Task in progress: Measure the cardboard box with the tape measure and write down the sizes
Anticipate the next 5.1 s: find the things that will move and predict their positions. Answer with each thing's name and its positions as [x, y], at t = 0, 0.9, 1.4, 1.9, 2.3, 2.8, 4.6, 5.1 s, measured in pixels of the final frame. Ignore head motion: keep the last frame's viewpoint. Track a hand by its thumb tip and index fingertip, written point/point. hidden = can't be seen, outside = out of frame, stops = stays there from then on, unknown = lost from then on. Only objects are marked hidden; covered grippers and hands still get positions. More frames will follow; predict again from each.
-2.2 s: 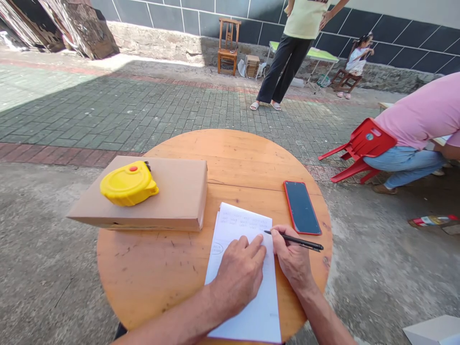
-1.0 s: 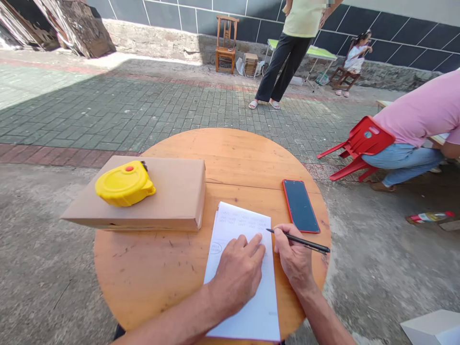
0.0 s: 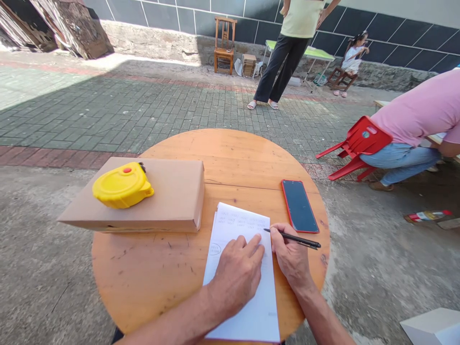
black pen: [293, 238] [299, 241] [287, 245] [281, 252] stops
left hand: [254, 261]/[261, 257] [253, 261]/[261, 256] [254, 261]/[261, 257] [254, 283]/[261, 266] [213, 306]/[212, 277] [214, 316]/[214, 288] [201, 337]/[204, 308] [39, 274]/[45, 241]
right hand: [274, 228]/[270, 234] [278, 228]/[275, 234] [284, 235]/[275, 220] [291, 282]/[281, 264] [262, 319]/[266, 294] [266, 321]/[271, 300] unknown

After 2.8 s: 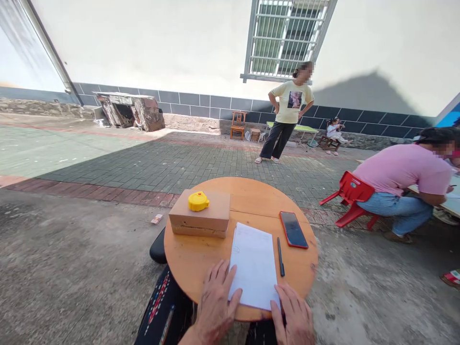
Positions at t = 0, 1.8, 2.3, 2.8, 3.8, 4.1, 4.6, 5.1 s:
yellow tape measure: [198, 201] [198, 201] [198, 201] [201, 200] [245, 233] [252, 263] outside [256, 262]
brown cardboard box: [201, 214] [201, 214] [201, 214] [193, 217] [198, 236] [193, 235] stops
left hand: [236, 290]/[236, 269] [230, 291]/[232, 272] [165, 234]/[164, 222] [171, 214]/[175, 206] [166, 254]/[162, 242] [148, 281]/[151, 272] [193, 344]/outside [139, 242]/[137, 253]

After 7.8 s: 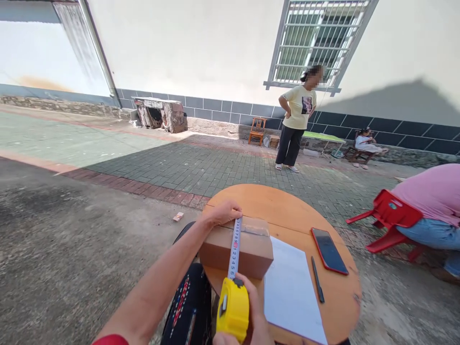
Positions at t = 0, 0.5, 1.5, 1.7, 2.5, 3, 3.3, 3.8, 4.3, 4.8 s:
yellow tape measure: [234, 309] [233, 312] hidden hidden hidden [233, 245] [238, 249] [244, 249] stops
brown cardboard box: [237, 246] [237, 246] [237, 246] [234, 245] [235, 222] stops
left hand: [246, 216]/[245, 211] [245, 216]/[243, 214] [239, 210]/[242, 208] [237, 251]/[245, 245] [222, 202]/[223, 195] [216, 217]/[215, 206] [216, 216]/[216, 206] [216, 217]/[217, 207] [222, 220]/[231, 216] [227, 229]/[237, 229]

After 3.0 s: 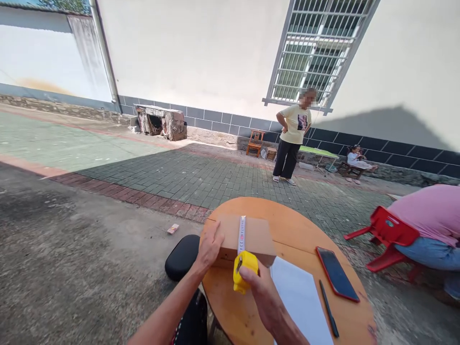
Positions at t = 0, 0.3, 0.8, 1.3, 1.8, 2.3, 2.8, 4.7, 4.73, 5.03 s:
yellow tape measure: [245, 271] [250, 275] [256, 275] [257, 278] [255, 277] [254, 278] [250, 281] outside outside [297, 250]
left hand: [221, 235]/[220, 223] [221, 234]/[220, 223] [221, 235]/[221, 224] [228, 239]/[238, 234] [235, 250]/[245, 250] [237, 252]/[246, 248] [239, 251]/[247, 250] [222, 278]/[217, 257] [217, 264]/[210, 246] [228, 234]/[226, 229]
right hand: [241, 268]/[238, 263] [249, 276]/[243, 267] [261, 273]/[251, 261] [261, 277]/[250, 263] [259, 277]/[250, 263] [262, 276]/[251, 264] [253, 286]/[247, 265] unknown

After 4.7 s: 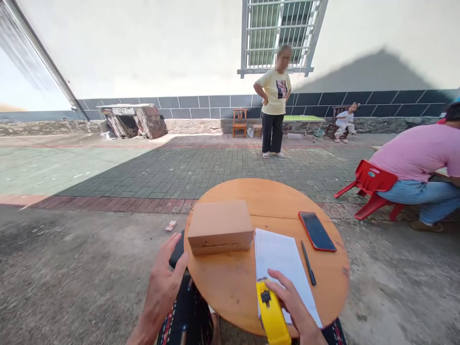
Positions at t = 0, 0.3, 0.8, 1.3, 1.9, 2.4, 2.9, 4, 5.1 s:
black pen: [308, 264] [308, 264] [308, 264] [308, 264] [308, 264] [308, 264] [309, 269] [329, 308] [279, 242]
yellow tape measure: [272, 313] [264, 223] [260, 236] [240, 218] [212, 204] stops
brown cardboard box: [221, 226] [224, 227] [215, 248] [220, 233] [222, 231] [209, 217] stops
left hand: [185, 254]/[180, 237] [198, 222]/[200, 217] [184, 248]/[178, 235] [187, 231]/[188, 223] [189, 240]/[189, 230] [189, 249]/[178, 236] [259, 298]/[261, 278] [260, 300]/[264, 287] [258, 264]/[264, 260]
right hand: [263, 313]/[266, 266] [259, 226]/[260, 213] [251, 241]/[252, 219] [231, 232]/[231, 204] [238, 237]/[243, 223] [290, 243]/[284, 245] [314, 266]/[303, 269] [313, 295]/[306, 288] [266, 240]/[265, 243]

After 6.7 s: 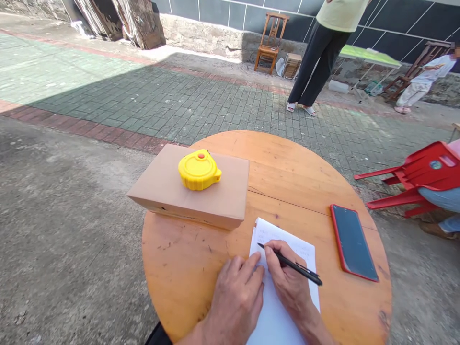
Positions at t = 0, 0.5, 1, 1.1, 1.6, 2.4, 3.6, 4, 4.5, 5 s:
black pen: [290, 264] [290, 266] [294, 264] [292, 263] [292, 264] [295, 264] [294, 265] [297, 266] [296, 265] [303, 267]
right hand: [269, 247]/[265, 254] [268, 248]/[265, 256] [270, 247]/[267, 254] [270, 247]/[267, 254] [270, 247]/[266, 254] [273, 246]/[268, 252] [271, 247]/[268, 255] [274, 247]/[271, 254] [273, 247]/[269, 254] [278, 248]/[274, 254]

